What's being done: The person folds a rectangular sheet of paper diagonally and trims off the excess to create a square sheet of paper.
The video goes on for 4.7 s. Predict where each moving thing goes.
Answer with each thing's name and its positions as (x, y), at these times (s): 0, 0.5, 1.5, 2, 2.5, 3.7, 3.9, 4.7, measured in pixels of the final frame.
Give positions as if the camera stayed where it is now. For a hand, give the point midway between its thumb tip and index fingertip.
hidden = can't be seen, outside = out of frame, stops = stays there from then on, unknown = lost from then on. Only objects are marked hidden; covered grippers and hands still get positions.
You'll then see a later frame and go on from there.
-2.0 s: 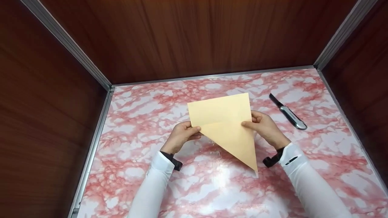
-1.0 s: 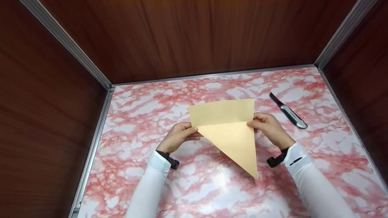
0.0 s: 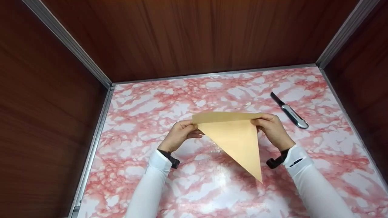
yellow sheet of paper: (234, 136) (236, 139) (228, 138) (226, 135) stops
left hand: (204, 123) (202, 123) (204, 122) (203, 120) (203, 121) (213, 123) (219, 123) (229, 123)
right hand: (252, 117) (254, 118) (248, 118) (247, 118) (249, 121) (243, 120) (240, 120) (234, 120)

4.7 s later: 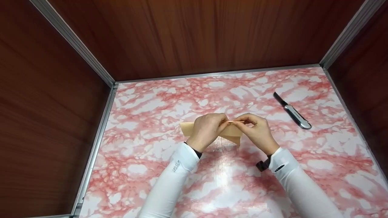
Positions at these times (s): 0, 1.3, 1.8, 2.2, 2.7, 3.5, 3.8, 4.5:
left hand: (231, 122) (236, 124) (228, 125) (226, 124) (222, 126) (215, 126) (214, 126) (209, 126)
right hand: (237, 120) (235, 126) (237, 126) (241, 126) (241, 126) (246, 125) (246, 124) (249, 123)

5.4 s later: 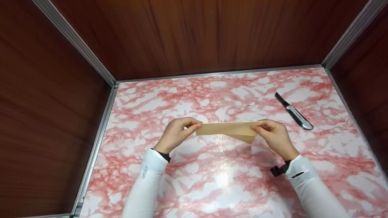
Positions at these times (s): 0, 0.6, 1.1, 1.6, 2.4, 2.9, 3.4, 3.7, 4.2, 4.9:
yellow sheet of paper: (229, 130) (233, 129) (232, 129) (232, 129) (226, 136) (226, 137) (226, 140) (228, 140) (229, 133) (231, 131)
left hand: (205, 125) (203, 123) (204, 121) (204, 121) (232, 126) (232, 126) (234, 125) (231, 125) (221, 126) (214, 125)
right hand: (254, 125) (259, 128) (258, 128) (257, 128) (234, 125) (236, 125) (235, 125) (237, 125) (244, 122) (256, 118)

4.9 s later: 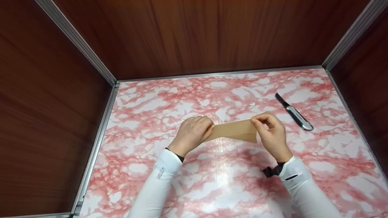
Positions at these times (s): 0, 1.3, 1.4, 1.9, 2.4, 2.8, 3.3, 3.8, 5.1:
yellow sheet of paper: (231, 131) (233, 132) (233, 132) (233, 132) (233, 132) (233, 132) (234, 135) (232, 136) (230, 139)
left hand: (215, 124) (205, 124) (204, 124) (201, 127) (198, 130) (199, 129) (202, 127) (199, 126) (234, 150)
right hand: (256, 118) (255, 122) (255, 121) (256, 121) (255, 122) (255, 122) (255, 120) (251, 123) (246, 129)

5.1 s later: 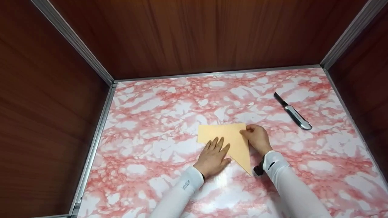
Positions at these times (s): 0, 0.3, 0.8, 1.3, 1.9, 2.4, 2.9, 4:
right hand: (245, 129) (248, 124) (239, 132) (240, 135) stops

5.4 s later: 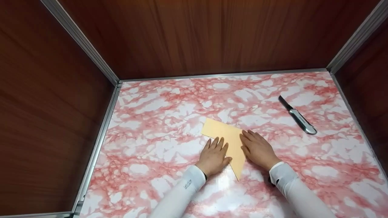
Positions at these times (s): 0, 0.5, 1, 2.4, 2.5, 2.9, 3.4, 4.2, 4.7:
right hand: (244, 139) (244, 140) (244, 142) (234, 152) (234, 151) (237, 148) (286, 116) (300, 115) (296, 120)

